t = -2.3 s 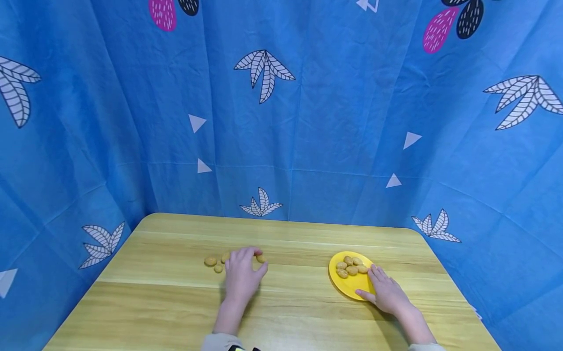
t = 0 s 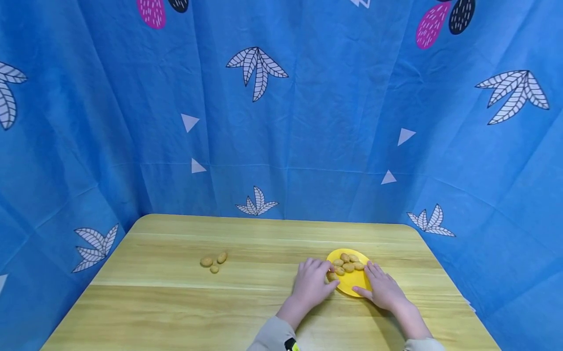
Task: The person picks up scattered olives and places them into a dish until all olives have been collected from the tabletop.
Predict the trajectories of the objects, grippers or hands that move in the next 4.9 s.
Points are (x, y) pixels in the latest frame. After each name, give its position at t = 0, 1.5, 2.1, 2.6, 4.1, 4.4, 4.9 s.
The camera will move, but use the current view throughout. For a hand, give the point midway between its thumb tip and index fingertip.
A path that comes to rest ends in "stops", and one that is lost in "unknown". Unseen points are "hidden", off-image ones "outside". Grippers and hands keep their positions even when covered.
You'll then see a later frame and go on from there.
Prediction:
yellow-brown olive: (333, 276) (350, 278) stops
left hand: (338, 275) (355, 275) (354, 274) (348, 271) (288, 252) (274, 249) (242, 247)

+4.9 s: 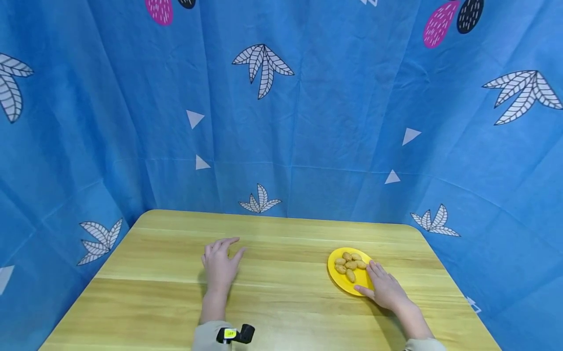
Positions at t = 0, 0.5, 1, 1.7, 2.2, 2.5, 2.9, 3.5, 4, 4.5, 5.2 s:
small yellow-brown olive: hidden hidden hidden (217, 264) (217, 264) (217, 263) (227, 259) (256, 258) (281, 264) (304, 272) (330, 272)
left hand: (245, 243) (224, 255) (221, 259) (224, 261) (224, 261) (225, 261) (234, 257) (263, 257) (287, 264) (309, 272) (335, 272)

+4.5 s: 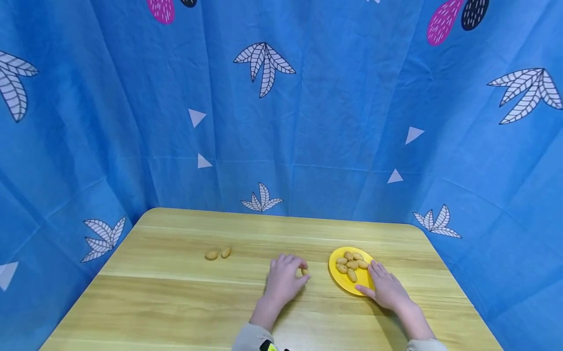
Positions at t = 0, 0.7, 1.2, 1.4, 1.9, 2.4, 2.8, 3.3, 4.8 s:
small yellow-brown olive: (304, 271) (331, 271) hidden hidden hidden hidden hidden hidden (359, 271)
left hand: (309, 271) (336, 272) (353, 271) (358, 270) (363, 269) (366, 269) (365, 269) (366, 271) (243, 233)

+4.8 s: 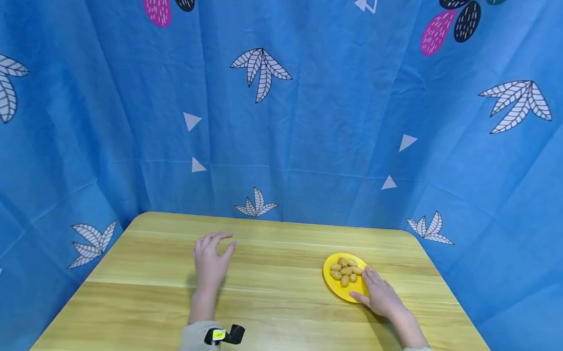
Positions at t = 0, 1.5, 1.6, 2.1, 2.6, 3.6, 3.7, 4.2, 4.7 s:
plump yellow-brown olive: hidden (207, 258) (208, 258) (208, 259) (208, 256) (249, 249) (256, 252) (284, 260) (309, 265)
left hand: (237, 238) (209, 254) (210, 254) (212, 256) (213, 252) (255, 248) (263, 249) (290, 259) (314, 264)

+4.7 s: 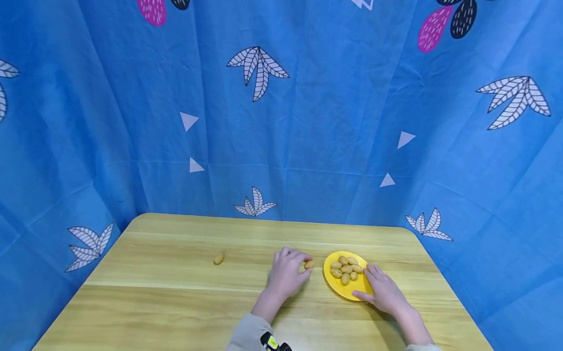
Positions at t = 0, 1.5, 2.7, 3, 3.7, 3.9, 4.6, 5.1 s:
plump yellow-brown olive: (309, 264) (358, 278) stops
left hand: (314, 263) (363, 276) (358, 273) (350, 269) (326, 262) (312, 257) (269, 246) (240, 247)

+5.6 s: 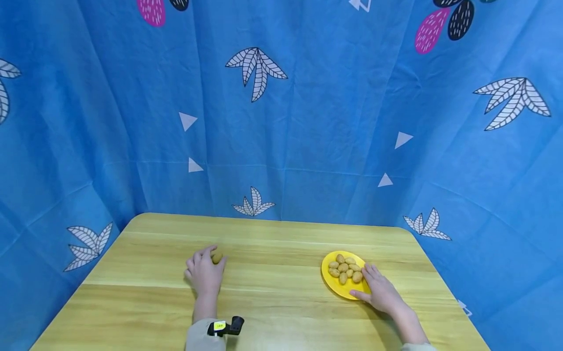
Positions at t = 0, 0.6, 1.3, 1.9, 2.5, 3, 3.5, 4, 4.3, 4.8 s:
oval yellow-brown olive: (216, 256) (217, 257) (218, 251) (237, 245) (277, 248) (305, 260) (324, 265) (342, 273) (348, 276) (351, 280)
left hand: (225, 251) (223, 255) (223, 250) (240, 243) (281, 248) (308, 259) (329, 264) (346, 271) (351, 274) (354, 279)

